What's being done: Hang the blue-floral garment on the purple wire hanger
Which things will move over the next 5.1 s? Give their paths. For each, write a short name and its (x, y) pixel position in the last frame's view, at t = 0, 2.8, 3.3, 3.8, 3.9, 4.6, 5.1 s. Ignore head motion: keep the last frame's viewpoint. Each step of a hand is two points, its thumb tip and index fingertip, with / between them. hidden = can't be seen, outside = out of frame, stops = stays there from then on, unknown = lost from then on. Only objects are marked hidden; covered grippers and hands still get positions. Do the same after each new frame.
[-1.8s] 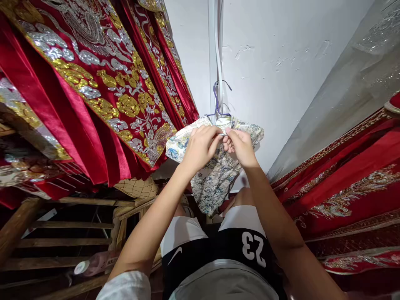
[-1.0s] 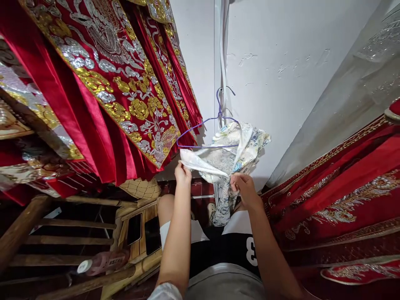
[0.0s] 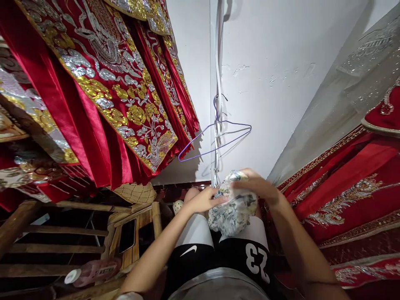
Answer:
blue-floral garment: (233, 207) (225, 172) (156, 224) (215, 167) (218, 169) (207, 166) (208, 167)
purple wire hanger: (216, 137) (178, 147) (174, 187) (225, 129) (229, 126) (220, 126) (220, 126)
left hand: (226, 196)/(220, 202) (187, 151)/(186, 152) (200, 155)/(204, 166) (188, 163)/(198, 161) (192, 166)/(199, 164) (216, 193)/(212, 184) (208, 196)/(194, 188)
right hand: (230, 187)/(234, 187) (256, 167)/(232, 156) (222, 188)/(214, 157) (251, 153)/(259, 139) (253, 148)/(260, 133) (229, 186)/(228, 191) (226, 191)/(232, 206)

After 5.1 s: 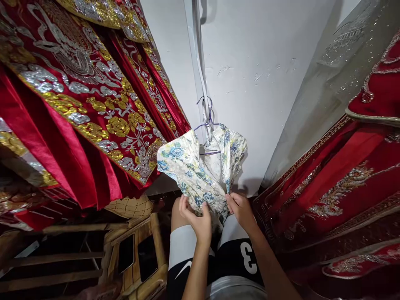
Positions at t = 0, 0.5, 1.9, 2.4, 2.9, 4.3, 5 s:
blue-floral garment: (203, 171) (210, 169) (224, 181) (239, 200) (228, 214) (216, 185) (205, 190)
purple wire hanger: (208, 136) (208, 136) (208, 136) (208, 136) (208, 136) (226, 138) (224, 140)
left hand: (206, 201)/(191, 194) (217, 204)/(218, 208) (196, 181)/(196, 184) (233, 201)/(237, 191) (205, 217)/(190, 224) (193, 137)/(197, 145) (200, 128)/(200, 131)
right hand: (224, 194)/(231, 208) (216, 151)/(218, 158) (233, 211)/(242, 218) (236, 179)/(221, 186) (241, 197)/(240, 194) (231, 155)/(233, 160) (222, 163)/(218, 159)

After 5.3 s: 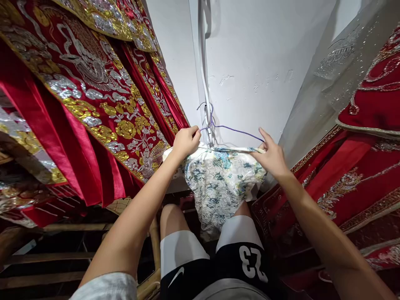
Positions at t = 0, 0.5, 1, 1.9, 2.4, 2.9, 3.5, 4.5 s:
blue-floral garment: (220, 182) (228, 176) (216, 177) hidden hidden (204, 179) (209, 172) (211, 172)
purple wire hanger: (224, 137) (214, 135) (212, 135) hidden hidden (209, 143) stops
left hand: (199, 132)/(199, 139) (188, 134)/(192, 134) (176, 147)/(176, 146) unknown

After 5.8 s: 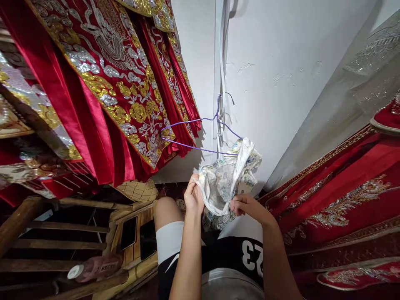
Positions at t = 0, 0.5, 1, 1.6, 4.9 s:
blue-floral garment: (226, 182) (225, 207) (229, 199) (226, 180) (219, 165)
purple wire hanger: (209, 136) (209, 136) (209, 136) (235, 136) (240, 123)
left hand: (197, 182)/(197, 184) (227, 188)/(230, 175) unknown
right hand: (231, 201)/(234, 210) (233, 190)/(225, 193) (240, 171)/(229, 167) (254, 155)/(251, 156) (255, 148)/(268, 136)

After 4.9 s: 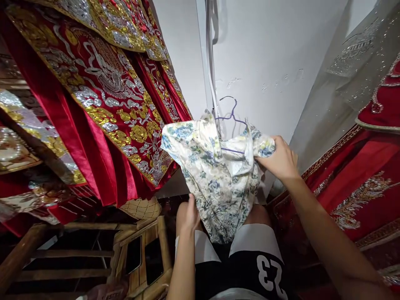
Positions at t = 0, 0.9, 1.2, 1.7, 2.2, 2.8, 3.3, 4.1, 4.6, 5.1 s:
blue-floral garment: (219, 175) (216, 181) (218, 181) (214, 180) (219, 174) (224, 177) (220, 183) (222, 180) (230, 188) (227, 208)
purple wire hanger: (233, 133) (219, 145) stops
left hand: (192, 192)/(204, 187) (234, 226)/(229, 211) (236, 228)/(231, 213) (206, 216)/(193, 211) (227, 216)/(230, 222) (219, 168)/(222, 160) (220, 143)/(220, 149) (199, 139)/(202, 142) (198, 193)/(198, 191) (229, 198)/(232, 202)

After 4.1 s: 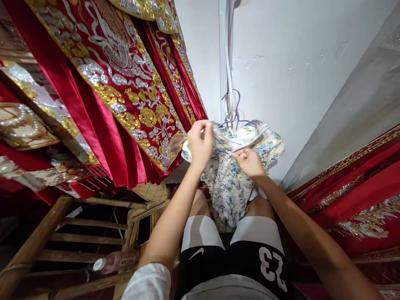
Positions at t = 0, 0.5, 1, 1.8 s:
blue-floral garment: (233, 171) (239, 180) (235, 199) (228, 183)
left hand: (211, 125)/(214, 129) (205, 181)/(205, 180) (238, 190)/(241, 194) (200, 189)/(196, 195)
right hand: (233, 154)/(237, 156) (256, 191)/(258, 199) (231, 208)/(234, 204) (237, 145)/(235, 143)

